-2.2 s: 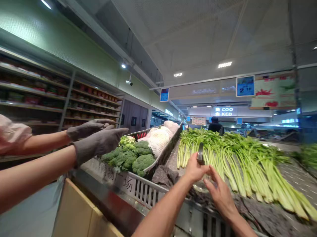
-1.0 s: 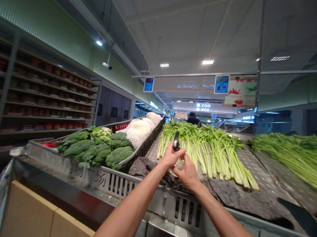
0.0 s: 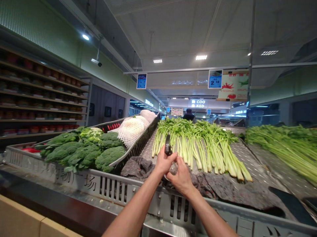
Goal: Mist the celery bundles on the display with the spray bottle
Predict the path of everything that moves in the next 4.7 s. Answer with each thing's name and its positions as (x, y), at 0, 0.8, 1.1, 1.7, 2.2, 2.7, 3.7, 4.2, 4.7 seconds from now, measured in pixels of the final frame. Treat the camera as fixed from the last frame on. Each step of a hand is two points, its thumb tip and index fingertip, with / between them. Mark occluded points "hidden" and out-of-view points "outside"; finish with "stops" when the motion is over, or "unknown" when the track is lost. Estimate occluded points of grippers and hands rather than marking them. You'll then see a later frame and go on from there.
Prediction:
clear spray bottle with black nozzle: (170, 160) (190, 151) (190, 154) (197, 158) (198, 160) (200, 160) (208, 160) (212, 164) (213, 164)
left hand: (176, 153)/(173, 151) (196, 148)/(192, 146) (196, 151)/(191, 148) (204, 154)/(198, 153) (205, 154)/(199, 150) (208, 157)/(203, 152) (217, 160)/(210, 149) (222, 165)/(215, 153) (220, 166)/(211, 152)
right hand: (169, 170)/(170, 158) (187, 159)/(190, 150) (187, 163)/(188, 151) (195, 167)/(196, 156) (198, 167)/(203, 155) (200, 168)/(205, 155) (208, 170)/(214, 157) (212, 174)/(218, 160) (213, 171)/(218, 160)

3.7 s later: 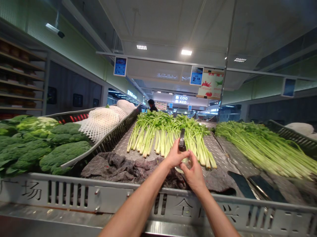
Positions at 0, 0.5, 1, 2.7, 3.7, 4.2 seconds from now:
clear spray bottle with black nozzle: (182, 153) (186, 157) (186, 156) (201, 163) (200, 167) (199, 168)
left hand: (190, 153)/(185, 143) (194, 157)/(189, 146) (192, 158)/(185, 146) (200, 179)/(194, 160) (199, 184)/(195, 167) (198, 186)/(194, 169)

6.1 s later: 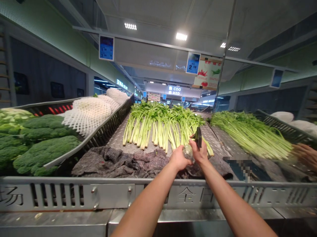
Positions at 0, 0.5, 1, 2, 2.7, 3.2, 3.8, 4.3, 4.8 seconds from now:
clear spray bottle with black nozzle: (191, 148) (190, 151) (190, 151) (185, 145) (185, 150) (183, 150) (184, 152) stops
left hand: (193, 166)/(185, 149) (192, 167)/(184, 149) (193, 168)/(184, 150) (187, 159)/(178, 144) (186, 165)/(179, 148) (186, 164)/(180, 150) stops
right hand: (191, 141)/(191, 138) (190, 142)/(190, 139) (189, 142)/(190, 138) (184, 136)/(184, 133) (185, 139)/(185, 137) (182, 142)/(181, 137) (183, 144)/(183, 139) (183, 143)/(183, 138) (181, 145)/(181, 138)

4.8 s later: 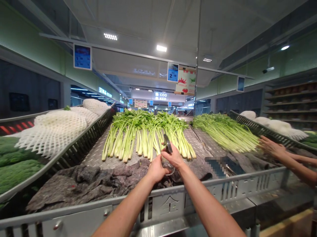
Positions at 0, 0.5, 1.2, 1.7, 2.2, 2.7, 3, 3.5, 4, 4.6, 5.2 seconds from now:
clear spray bottle with black nozzle: (167, 158) (165, 150) (167, 156) (171, 155) (171, 157) stops
left hand: (170, 171)/(166, 156) (169, 163)/(162, 150) (169, 169)/(162, 155) (170, 167)/(165, 151) stops
right hand: (163, 152)/(163, 144) (162, 143)/(162, 140) (164, 149)/(164, 143) (171, 146)/(173, 140) (171, 146)/(172, 143) (171, 147)/(172, 142) (171, 146)/(172, 142) (170, 147)/(172, 142) (170, 147)/(171, 142) (170, 148)/(170, 143) (168, 148)/(168, 143)

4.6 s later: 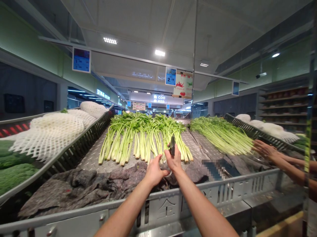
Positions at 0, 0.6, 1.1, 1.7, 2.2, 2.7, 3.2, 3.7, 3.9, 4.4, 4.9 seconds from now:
clear spray bottle with black nozzle: (166, 160) (166, 160) (166, 161) (166, 158) (168, 158) (165, 156) (149, 156) (142, 156) (133, 157) (116, 162) (107, 166)
left hand: (167, 172)/(162, 155) (167, 172)/(163, 156) (168, 172)/(164, 157) (166, 171)/(163, 154) (167, 170)/(163, 154) (166, 168)/(160, 154) (151, 168)/(146, 153) (143, 167)/(139, 153) (134, 167)/(131, 153) (75, 145)/(83, 142) (71, 148)/(82, 146)
right hand: (167, 150)/(168, 146) (165, 151)/(166, 145) (164, 152)/(165, 146) (165, 151)/(167, 144) (169, 148)/(172, 144) (164, 147)/(166, 143) (147, 146)/(148, 143) (139, 145)/(141, 143) (131, 144)/(133, 141) (113, 148)/(116, 145) (101, 153)/(105, 150)

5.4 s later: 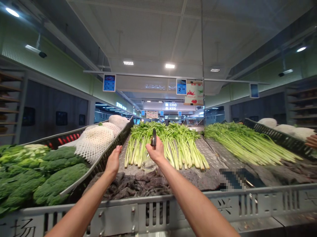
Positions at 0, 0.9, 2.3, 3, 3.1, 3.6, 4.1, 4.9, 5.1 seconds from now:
clear spray bottle with black nozzle: (152, 155) (176, 159) (184, 166) (187, 168) (188, 168) (191, 169) (188, 168) (182, 165) (181, 165)
left hand: (119, 147)/(124, 146) (164, 150)/(165, 149) (180, 177)/(177, 165) (183, 180)/(179, 166) (186, 181)/(181, 165) (190, 179)/(184, 164) (188, 179)/(182, 165) (184, 175)/(178, 160) (184, 176)/(179, 161)
right hand: (149, 145)/(151, 142) (174, 149)/(175, 148) (181, 156)/(181, 153) (187, 156)/(189, 154) (187, 157)/(188, 154) (190, 156)/(192, 154) (187, 158)/(189, 153) (180, 156)/(181, 151) (179, 158)/(179, 152)

